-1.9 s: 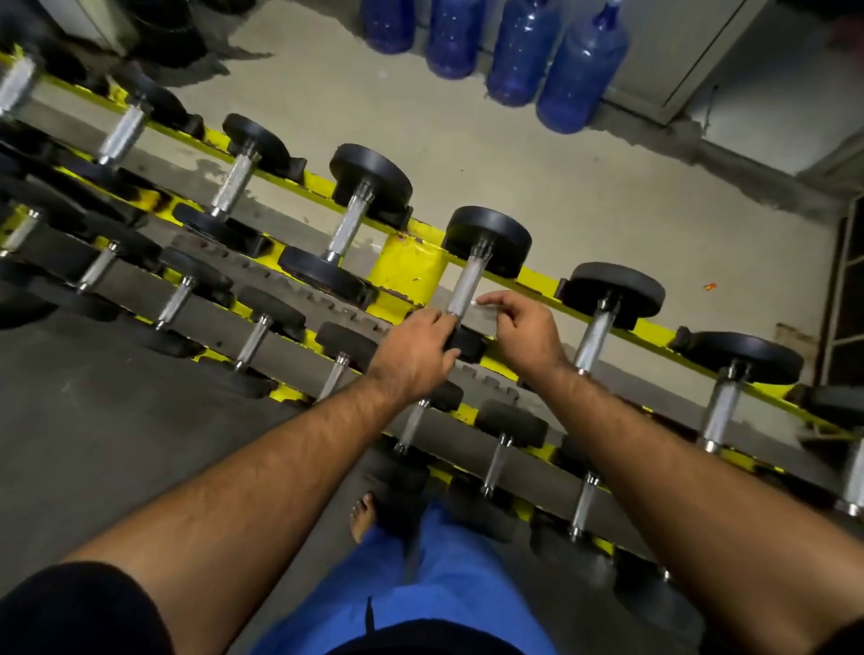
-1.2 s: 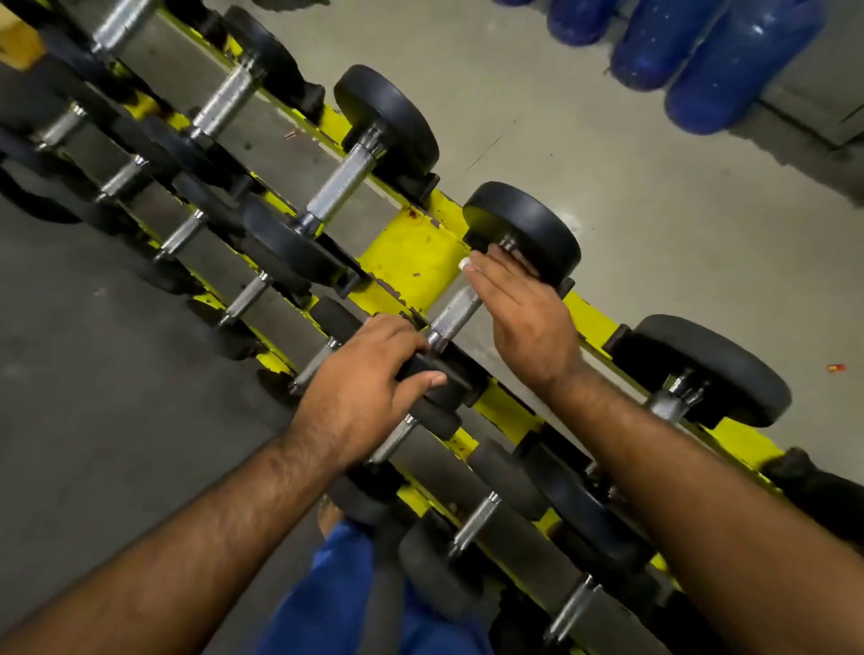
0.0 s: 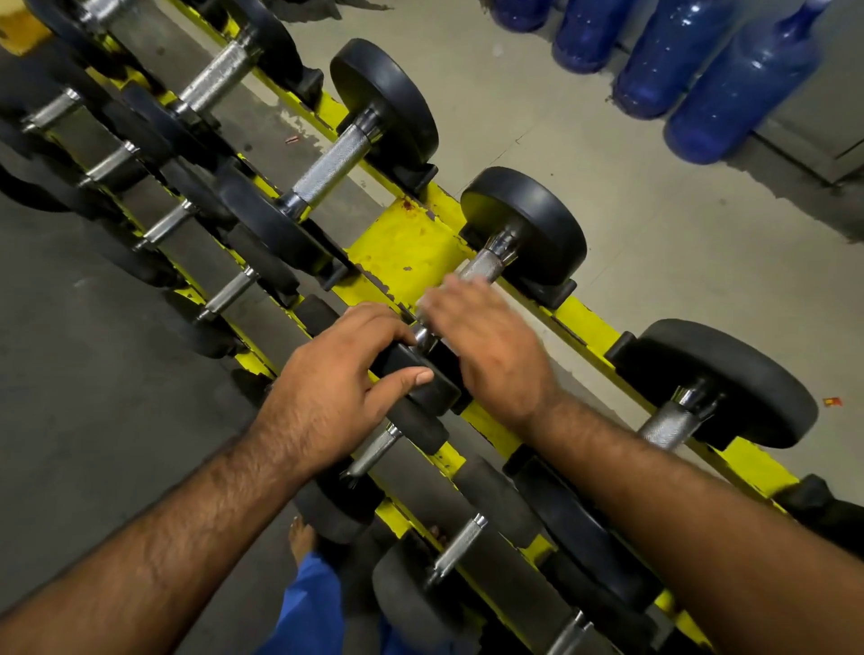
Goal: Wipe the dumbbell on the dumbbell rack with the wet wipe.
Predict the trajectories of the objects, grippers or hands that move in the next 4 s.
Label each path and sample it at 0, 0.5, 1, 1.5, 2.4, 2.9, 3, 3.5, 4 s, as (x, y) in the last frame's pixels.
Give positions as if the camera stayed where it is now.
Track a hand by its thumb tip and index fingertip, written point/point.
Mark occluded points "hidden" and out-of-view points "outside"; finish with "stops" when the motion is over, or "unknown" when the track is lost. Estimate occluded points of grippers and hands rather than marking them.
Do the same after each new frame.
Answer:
white wet wipe: (456, 281) (433, 298) (440, 292) (443, 289) hidden hidden hidden hidden hidden
black dumbbell with chrome handle: (468, 288) (459, 293) (461, 296) (461, 297) (464, 300) (455, 292) stops
left hand: (431, 370)/(415, 343) (429, 369)/(413, 340) (437, 374)/(416, 349) (440, 381)/(417, 358) (407, 369)/(407, 334) (408, 373)/(403, 339) stops
right hand: (454, 329)/(431, 298) (461, 310)/(434, 293) (474, 305)/(443, 286) (472, 312)/(448, 292) (468, 307)/(455, 299) (458, 310)/(462, 298) (469, 298)/(472, 294) (456, 338)/(432, 328) (453, 331)/(438, 320)

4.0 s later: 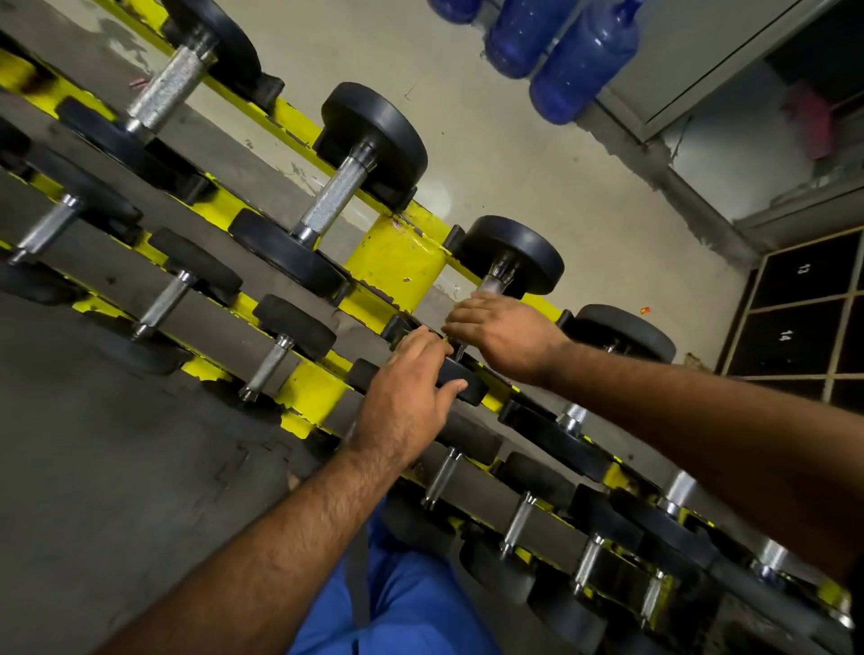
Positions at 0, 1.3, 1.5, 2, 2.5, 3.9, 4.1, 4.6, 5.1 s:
left hand: (462, 378)/(448, 344) (459, 377)/(445, 346) (457, 375)/(443, 343) (456, 371)/(442, 342) (452, 369)/(441, 344) (415, 382)/(437, 355) (421, 383)/(436, 364) (420, 378)/(431, 357) (480, 394)/(450, 355)
right hand: (470, 335)/(450, 325) (467, 353)/(444, 337) (476, 329)/(456, 311) (473, 320)/(453, 304) (482, 309)/(452, 306) (507, 280)/(490, 274) (492, 303)/(482, 297) (491, 310)/(473, 285) (500, 296)/(475, 281)

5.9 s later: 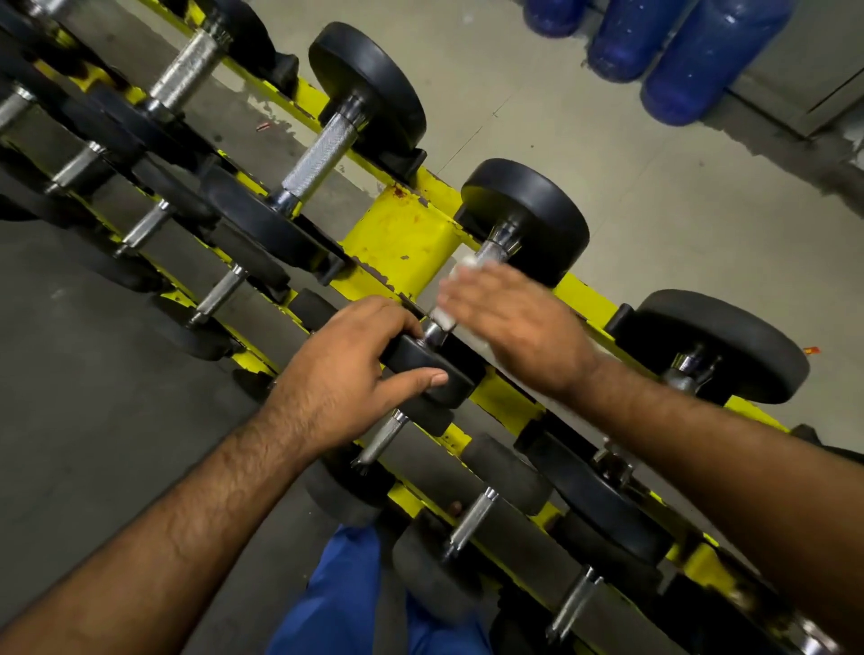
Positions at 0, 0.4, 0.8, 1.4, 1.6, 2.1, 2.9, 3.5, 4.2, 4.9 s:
white wet wipe: (455, 286) (462, 271) (431, 322) hidden hidden hidden (454, 294) hidden hidden (523, 362)
left hand: (447, 373)/(420, 338) (425, 364)/(409, 329) (412, 353)/(408, 323) (424, 360)/(407, 332) (416, 358)/(407, 330) (393, 341)/(399, 319) (393, 343)/(398, 319) (389, 340)/(396, 315) (389, 341)/(398, 317) (430, 382)/(438, 360)
right hand: (473, 303)/(448, 284) (465, 308)/(443, 285) (455, 319)/(435, 306) (468, 284)/(464, 279) (464, 308)/(456, 297) (448, 288)/(464, 290) (455, 290)/(458, 293) (457, 300)/(454, 288) (464, 312)/(434, 304) (542, 343)/(509, 329)

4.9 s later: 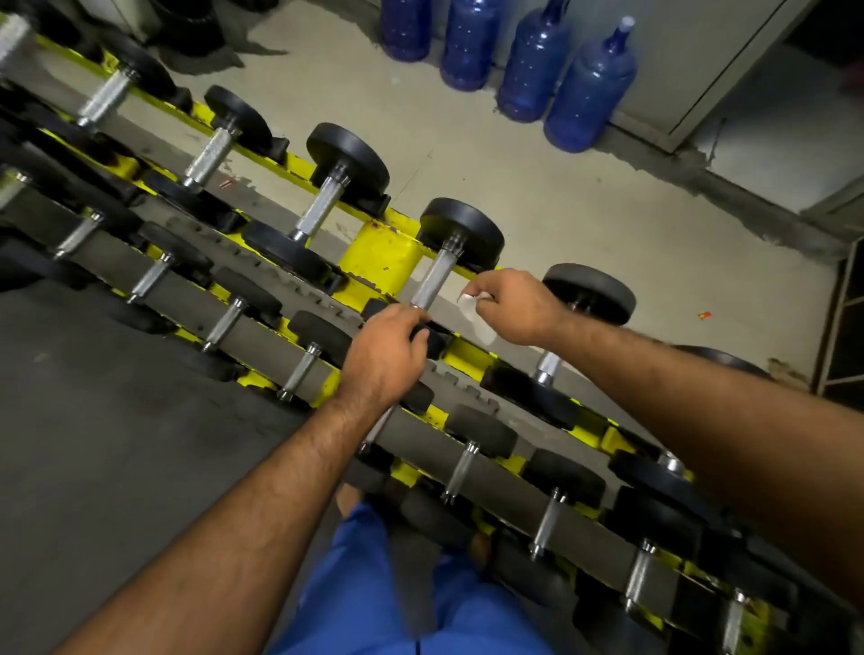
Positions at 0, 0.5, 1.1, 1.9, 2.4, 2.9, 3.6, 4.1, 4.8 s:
white wet wipe: (475, 315) (592, 378) (589, 335) (554, 346) (561, 323) (558, 331) (563, 320) (558, 330) (549, 349)
left hand: (423, 331)/(425, 320) (562, 402)/(559, 378) (585, 421)/(554, 391) (587, 410)/(553, 384) (578, 407)/(551, 382) (575, 407)/(550, 383) (575, 405)/(550, 383) (569, 405)/(544, 381) (582, 408)/(555, 387)
right hand: (484, 300)/(464, 297) (610, 382)/(583, 360) (607, 338)/(590, 328) (571, 347)/(552, 335) (582, 337)/(562, 315) (581, 341)/(554, 330) (576, 352)/(554, 329) (585, 340)/(556, 325) (572, 375)/(543, 363)

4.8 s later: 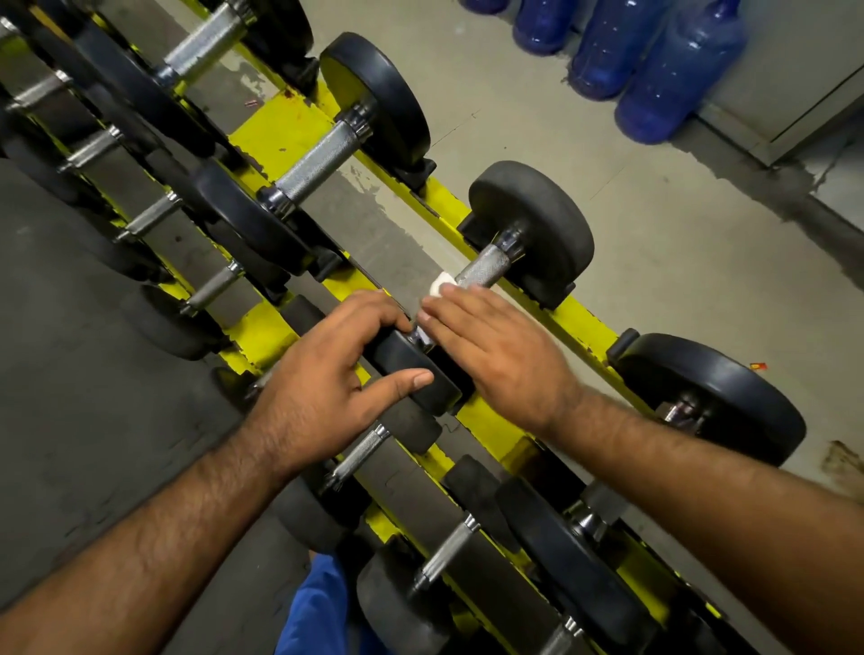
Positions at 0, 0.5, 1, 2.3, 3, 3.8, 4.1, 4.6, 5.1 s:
white wet wipe: (441, 288) (464, 269) (476, 259) hidden hidden hidden hidden hidden (445, 286)
dark grey dumbbell with chrome handle: (467, 289) (463, 290) (462, 288) (449, 273) (445, 273) (446, 269) (449, 274) (450, 273) (458, 278)
left hand: (431, 372)/(410, 333) (437, 375)/(414, 339) (441, 383)/(414, 345) (409, 364)/(402, 327) (402, 374)/(396, 332) (398, 364)/(396, 333) (398, 372)/(394, 330) (395, 365)/(391, 321) (390, 357)/(390, 316)
right hand: (465, 335)/(432, 309) (497, 309)/(463, 271) (496, 319)/(469, 265) (451, 323)/(440, 316) (462, 286)/(458, 298) (461, 287)/(461, 292) (465, 292)/(462, 295) (466, 287)/(461, 276) (455, 278)/(430, 265)

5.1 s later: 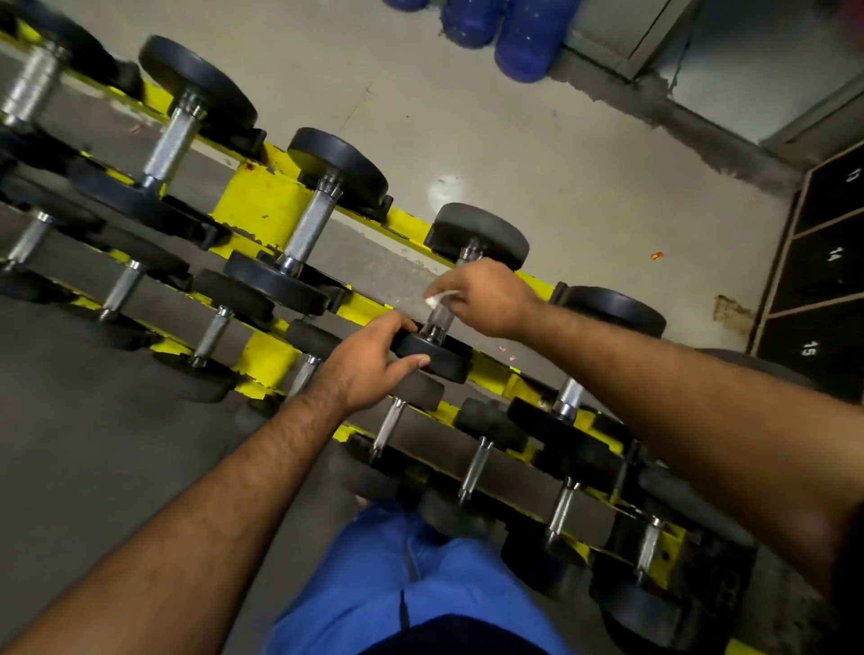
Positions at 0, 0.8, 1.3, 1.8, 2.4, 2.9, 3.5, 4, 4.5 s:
white wet wipe: (441, 298) (465, 306) (470, 280) (459, 273) (454, 276) (448, 271) (430, 297) (452, 274) (451, 286)
left hand: (425, 357)/(413, 330) (407, 366)/(409, 338) (405, 361)/(420, 342) (459, 377)/(425, 340) (451, 351)/(424, 340) (451, 348)/(426, 340) (449, 346)/(430, 339) (440, 342)/(430, 339) (441, 340)/(428, 339)
right hand: (448, 292)/(426, 287) (475, 305)/(458, 290) (476, 287)/(470, 276) (476, 277)/(462, 261) (474, 290)/(450, 273) (469, 306)/(443, 285) (453, 324)/(430, 307) (476, 292)/(448, 274) (474, 292)/(449, 265)

